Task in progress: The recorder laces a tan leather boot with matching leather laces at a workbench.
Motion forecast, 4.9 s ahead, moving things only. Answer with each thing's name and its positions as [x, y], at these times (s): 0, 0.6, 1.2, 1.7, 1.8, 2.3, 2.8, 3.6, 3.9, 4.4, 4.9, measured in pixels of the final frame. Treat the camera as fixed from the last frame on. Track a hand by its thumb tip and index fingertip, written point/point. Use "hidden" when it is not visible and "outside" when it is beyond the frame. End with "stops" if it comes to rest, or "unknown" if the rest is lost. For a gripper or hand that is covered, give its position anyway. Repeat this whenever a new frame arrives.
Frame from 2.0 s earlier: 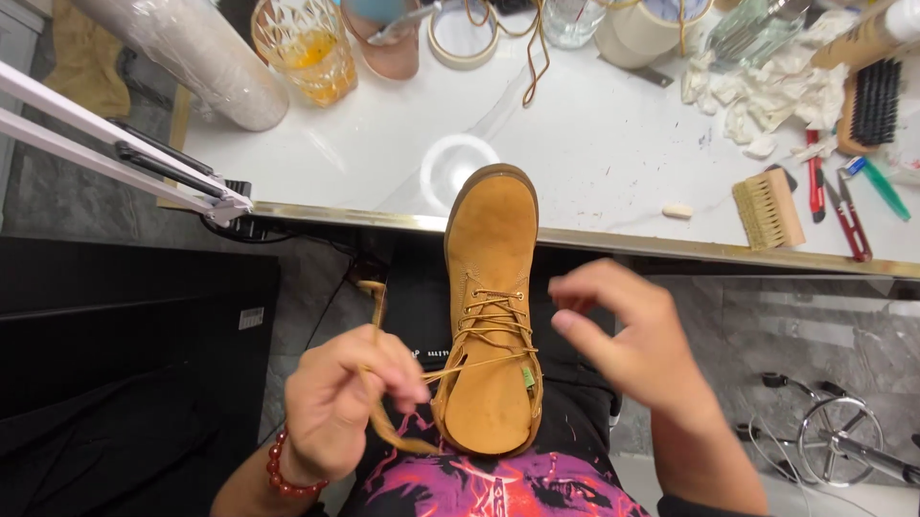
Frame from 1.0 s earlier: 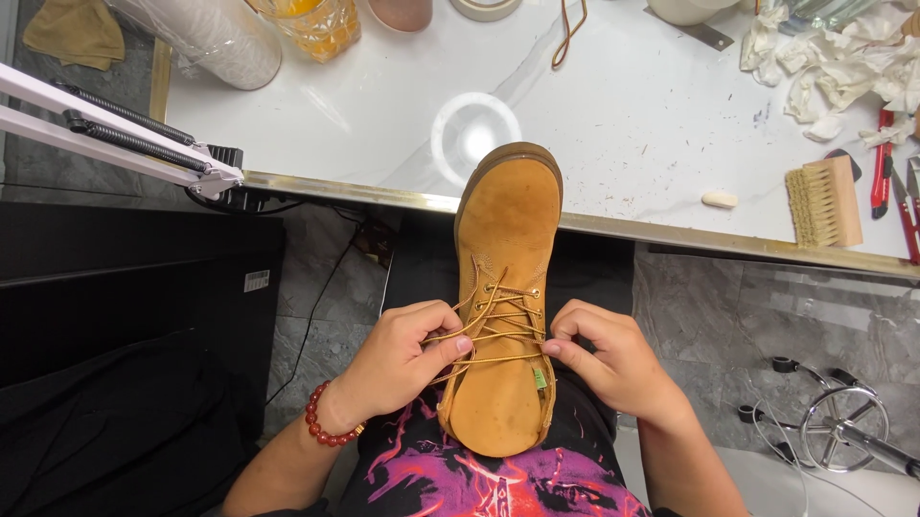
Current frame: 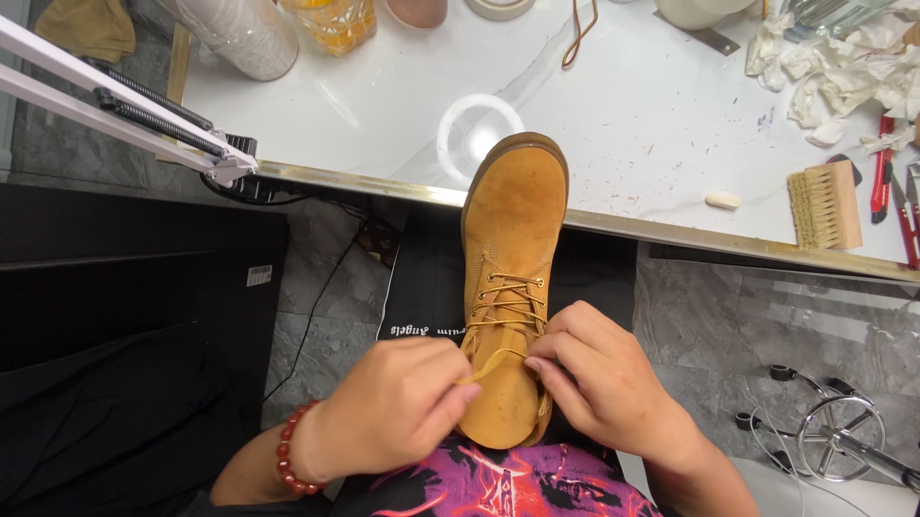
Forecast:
tan leather boot: [510, 287] [506, 293] [506, 283] [506, 283] [506, 283] [506, 283] [506, 283] [506, 283] [506, 283] [557, 240] [566, 246]
tan leather boot lace: [505, 325] [503, 336] [509, 372] [531, 389] [526, 387] [532, 379] [505, 335] [503, 327] [507, 323] [513, 321] [534, 323]
left hand: [472, 391]/[455, 384] [482, 407]/[478, 388] [548, 476]/[578, 450] [615, 449]/[645, 413] [618, 425]/[637, 390] [602, 409]/[612, 380] [330, 284]/[349, 273] [430, 357]/[432, 335] [445, 365]/[444, 344] [491, 382]/[498, 350] [550, 380]/[552, 347]
right hand: [531, 366]/[534, 354] [516, 406]/[504, 376] [590, 382]/[595, 367] [581, 425]/[586, 371] [637, 435]/[640, 358] [598, 452]/[621, 436] [805, 353]/[767, 345] [572, 367]/[579, 352] [569, 363]/[567, 344] [570, 360]/[574, 345] [575, 367]/[584, 329]

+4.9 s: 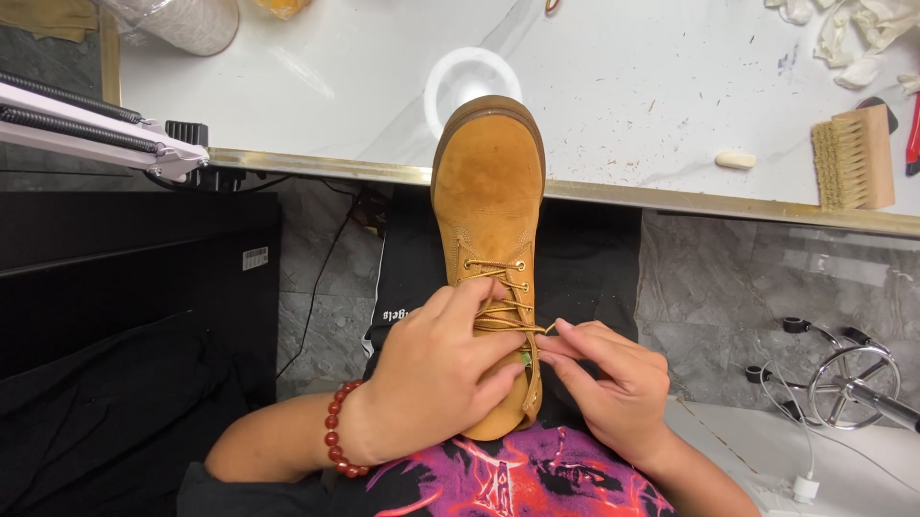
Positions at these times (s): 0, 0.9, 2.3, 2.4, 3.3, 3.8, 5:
tan leather boot: [489, 266] [457, 294] [371, 298] [363, 298] [378, 295] [387, 293] [406, 295]
tan leather boot lace: [506, 313] [472, 322] [454, 310] [453, 310] [458, 303] stops
left hand: [519, 377]/[521, 342] [419, 515]/[413, 487] [369, 334]/[361, 322] [368, 333]/[362, 325] [419, 372]/[424, 337] [430, 347]/[435, 336] [435, 351]/[438, 346]
right hand: [553, 355]/[560, 317] [514, 404]/[509, 385] [461, 356]/[446, 336] [461, 347]/[446, 332] [469, 326]/[460, 308] [475, 319]/[468, 303] [459, 371]/[461, 348]

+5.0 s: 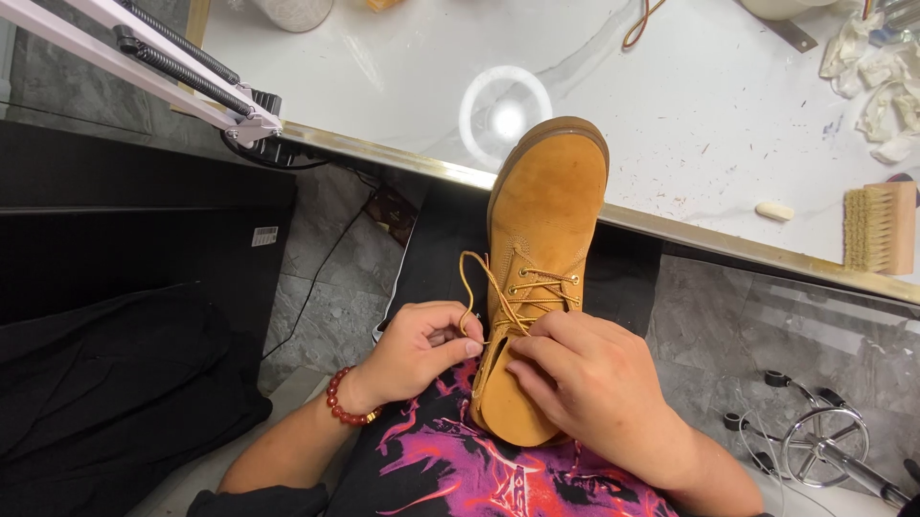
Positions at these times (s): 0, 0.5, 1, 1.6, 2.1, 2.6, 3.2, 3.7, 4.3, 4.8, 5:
tan leather boot: [538, 279] [538, 279] [538, 282] [542, 283] [573, 296] [581, 298] [610, 310] [667, 213] [653, 129] [634, 145] [629, 149]
tan leather boot lace: [517, 302] [518, 302] [516, 310] [544, 331] [582, 325] [594, 338] [686, 309] [672, 167] [623, 89] [623, 114] [620, 119]
left hand: [476, 346]/[478, 342] [473, 344]/[479, 342] [477, 353]/[483, 347] [487, 373]/[484, 313] [553, 398]/[563, 389] [593, 440]/[614, 411] [688, 320]/[690, 318] [724, 89]/[738, 107] outside [570, 11]/[585, 27] [562, 17]/[578, 34]
right hand: [512, 368]/[517, 346] [508, 369]/[515, 347] [505, 371]/[513, 350] [623, 405]/[637, 399] [606, 388]/[595, 363] [583, 427]/[627, 426] [613, 428]/[626, 381] [777, 249]/[751, 214] [809, 103]/[813, 72] [778, 111]/outside [767, 138]/outside

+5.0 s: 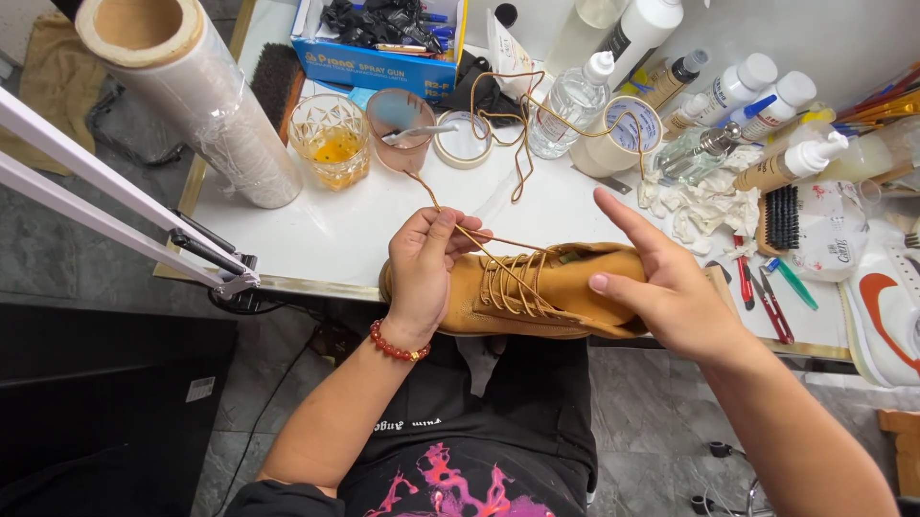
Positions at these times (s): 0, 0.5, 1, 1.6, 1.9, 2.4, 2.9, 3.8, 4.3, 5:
tan leather boot: [513, 293] [512, 293] [501, 279] [481, 269] [481, 260] [473, 263] [477, 271] [497, 273] [515, 276] [519, 270]
tan leather boot lace: [503, 270] [503, 272] [497, 265] [486, 258] [482, 254] [478, 254] [480, 257] [485, 260] [498, 260] [498, 256]
right hand: [594, 279]/[597, 193] [598, 288]/[601, 200] [564, 272]/[607, 175] [561, 281]/[533, 259] [598, 275]/[556, 257] [568, 284]/[558, 277] [532, 282]/[545, 255] [608, 296]/[618, 271] [630, 293]/[648, 283] [622, 262]/[623, 271]

